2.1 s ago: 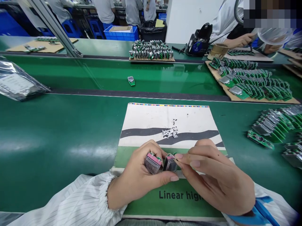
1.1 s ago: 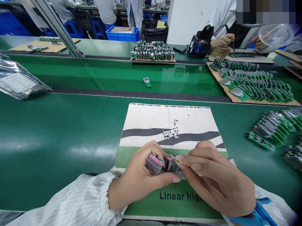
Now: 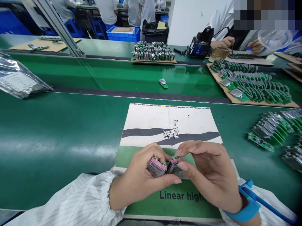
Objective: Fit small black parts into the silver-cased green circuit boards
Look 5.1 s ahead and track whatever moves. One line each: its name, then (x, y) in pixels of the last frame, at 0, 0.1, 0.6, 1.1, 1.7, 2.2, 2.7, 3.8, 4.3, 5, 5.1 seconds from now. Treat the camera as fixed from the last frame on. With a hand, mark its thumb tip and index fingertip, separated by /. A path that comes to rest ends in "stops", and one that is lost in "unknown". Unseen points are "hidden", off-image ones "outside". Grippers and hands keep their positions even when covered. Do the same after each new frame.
silver-cased green circuit board: (157, 167) (157, 167) (156, 165) (156, 111) (165, 87) (172, 70) (142, 128) (159, 152) (160, 155) (161, 158) (161, 157)
silver-cased green circuit board: (174, 166) (174, 166) (173, 161) (231, 144) (291, 160) hidden hidden hidden hidden hidden hidden
silver-cased green circuit board: (163, 83) (163, 83) (163, 83) (163, 83) (190, 82) (185, 79) (164, 137) (196, 160) (197, 163) (199, 165) (194, 160)
left hand: (183, 179)/(162, 171) (183, 179)/(163, 172) (179, 173)/(162, 167) (167, 114)/(161, 114) (189, 77)/(184, 77) (185, 75)/(181, 75) (162, 128)/(152, 129) (182, 160)/(164, 154) (184, 163)/(167, 154) (181, 162)/(166, 159) (181, 162)/(165, 158)
right hand: (183, 163)/(190, 155) (183, 163)/(189, 156) (181, 160)/(181, 149) (243, 148)/(232, 142) (291, 159)/(288, 156) (216, 142)/(210, 143) (176, 127)/(173, 132) (191, 147)/(191, 147) (191, 153)/(187, 156) (186, 152)/(191, 152) (186, 153)/(192, 148)

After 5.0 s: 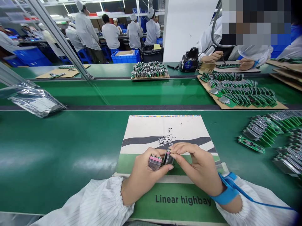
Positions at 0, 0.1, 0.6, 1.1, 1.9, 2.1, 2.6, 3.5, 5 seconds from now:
silver-cased green circuit board: (155, 163) (155, 161) (157, 166) (157, 168) (159, 166) (161, 167) (162, 169) (155, 166) (152, 146)
left hand: (172, 166)/(158, 163) (172, 165)/(158, 162) (170, 167)/(161, 168) (170, 168)/(162, 170) (171, 165)/(165, 168) (171, 165)/(166, 169) (170, 167)/(168, 171) (169, 164)/(163, 168) (156, 141)/(157, 143)
right hand: (175, 156)/(177, 155) (175, 157)/(178, 152) (175, 155)/(180, 150) (175, 155)/(180, 150) (176, 157)/(181, 148) (175, 156)/(182, 149) (175, 156)/(181, 149) (172, 162)/(172, 150) (178, 145)/(178, 145)

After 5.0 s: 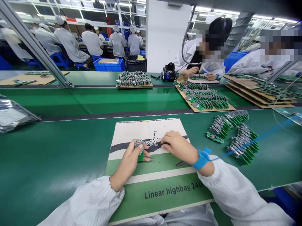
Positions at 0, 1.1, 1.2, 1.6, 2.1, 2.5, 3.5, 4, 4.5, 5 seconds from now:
silver-cased green circuit board: (140, 149) (141, 149) (141, 149) (141, 150) (142, 151) (143, 151) (144, 151) (144, 153) (153, 159) (154, 161)
left hand: (143, 144)/(145, 146) (145, 145)/(145, 147) (145, 145)/(146, 147) (146, 146)/(146, 147) (147, 147)/(147, 149) (148, 148)/(148, 148) (148, 149)/(148, 150) (149, 150)/(150, 151) (158, 162)/(158, 158) (160, 165)/(156, 165)
right hand: (163, 146)/(163, 146) (162, 141)/(158, 144) (162, 141)/(157, 141) (163, 141)/(161, 145) (161, 147)/(160, 146) (162, 146)/(159, 150) (160, 153)/(159, 159) (160, 153)/(155, 155) (160, 152)/(158, 154) (160, 157)/(157, 159)

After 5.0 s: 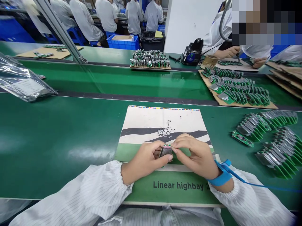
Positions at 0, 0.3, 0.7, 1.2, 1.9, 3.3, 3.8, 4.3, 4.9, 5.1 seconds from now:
silver-cased green circuit board: (166, 152) (166, 153) (166, 152) (165, 153) (165, 151) (164, 154) (164, 153) (166, 149) (245, 148) (255, 152)
left hand: (173, 157)/(168, 156) (173, 158)/(169, 157) (173, 158)/(169, 157) (171, 157)/(167, 158) (172, 156)/(166, 156) (170, 156)/(167, 158) (169, 155)/(167, 157) (167, 153)/(164, 143) (166, 150)/(164, 135) (166, 149)/(164, 136)
right hand: (175, 149)/(172, 151) (176, 149)/(173, 153) (175, 151)/(171, 154) (174, 152)/(170, 154) (172, 147)/(173, 149) (171, 150)/(174, 147) (170, 150)/(176, 148) (168, 150)/(170, 148) (249, 148)/(245, 146) (255, 153)/(252, 153)

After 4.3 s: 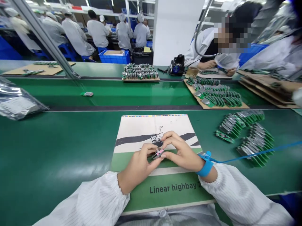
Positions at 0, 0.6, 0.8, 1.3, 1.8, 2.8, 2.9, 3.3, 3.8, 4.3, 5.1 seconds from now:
silver-cased green circuit board: (159, 153) (228, 145) (237, 148) hidden hidden hidden hidden hidden hidden hidden hidden
silver-cased green circuit board: (87, 94) (87, 94) (87, 94) (87, 94) (87, 94) (87, 94) (127, 88) (132, 86) (161, 155) (166, 154) (166, 156)
left hand: (161, 157)/(157, 148) (160, 154)/(157, 141) (160, 154)/(157, 141) (160, 152)/(158, 141) (160, 152)/(158, 142) (125, 93)/(123, 90) (128, 94)/(127, 91) (134, 99)/(131, 96) (166, 147)/(159, 146) (167, 149)/(162, 146) (170, 157)/(162, 156)
right hand: (161, 154)/(162, 151) (231, 144)/(228, 144) (238, 149)/(236, 149) (222, 136)/(224, 135) (219, 136)/(225, 135) (214, 129)/(212, 128) (201, 131)/(199, 131) (166, 135)/(166, 137) (165, 134)/(165, 136) (173, 135)/(170, 138) (171, 152)/(166, 151)

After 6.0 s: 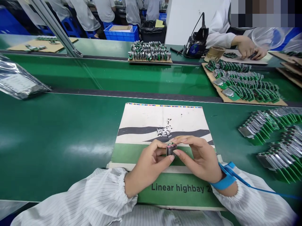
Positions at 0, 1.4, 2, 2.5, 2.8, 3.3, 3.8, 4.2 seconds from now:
silver-cased green circuit board: (170, 151) (168, 154) (166, 154) (171, 149) (204, 121) (235, 127) hidden hidden
left hand: (175, 157)/(169, 152) (170, 157)/(172, 154) (170, 156)/(171, 155) (168, 154)/(169, 148) (166, 149)/(165, 141) (165, 146)/(163, 145) (152, 133)/(150, 123) (161, 139)/(160, 117)
right hand: (177, 152)/(179, 144) (175, 151)/(181, 147) (173, 149)/(179, 146) (174, 152)/(172, 147) (211, 126)/(205, 122) (235, 125)/(239, 127) (189, 131)/(190, 120) (167, 124)/(174, 109)

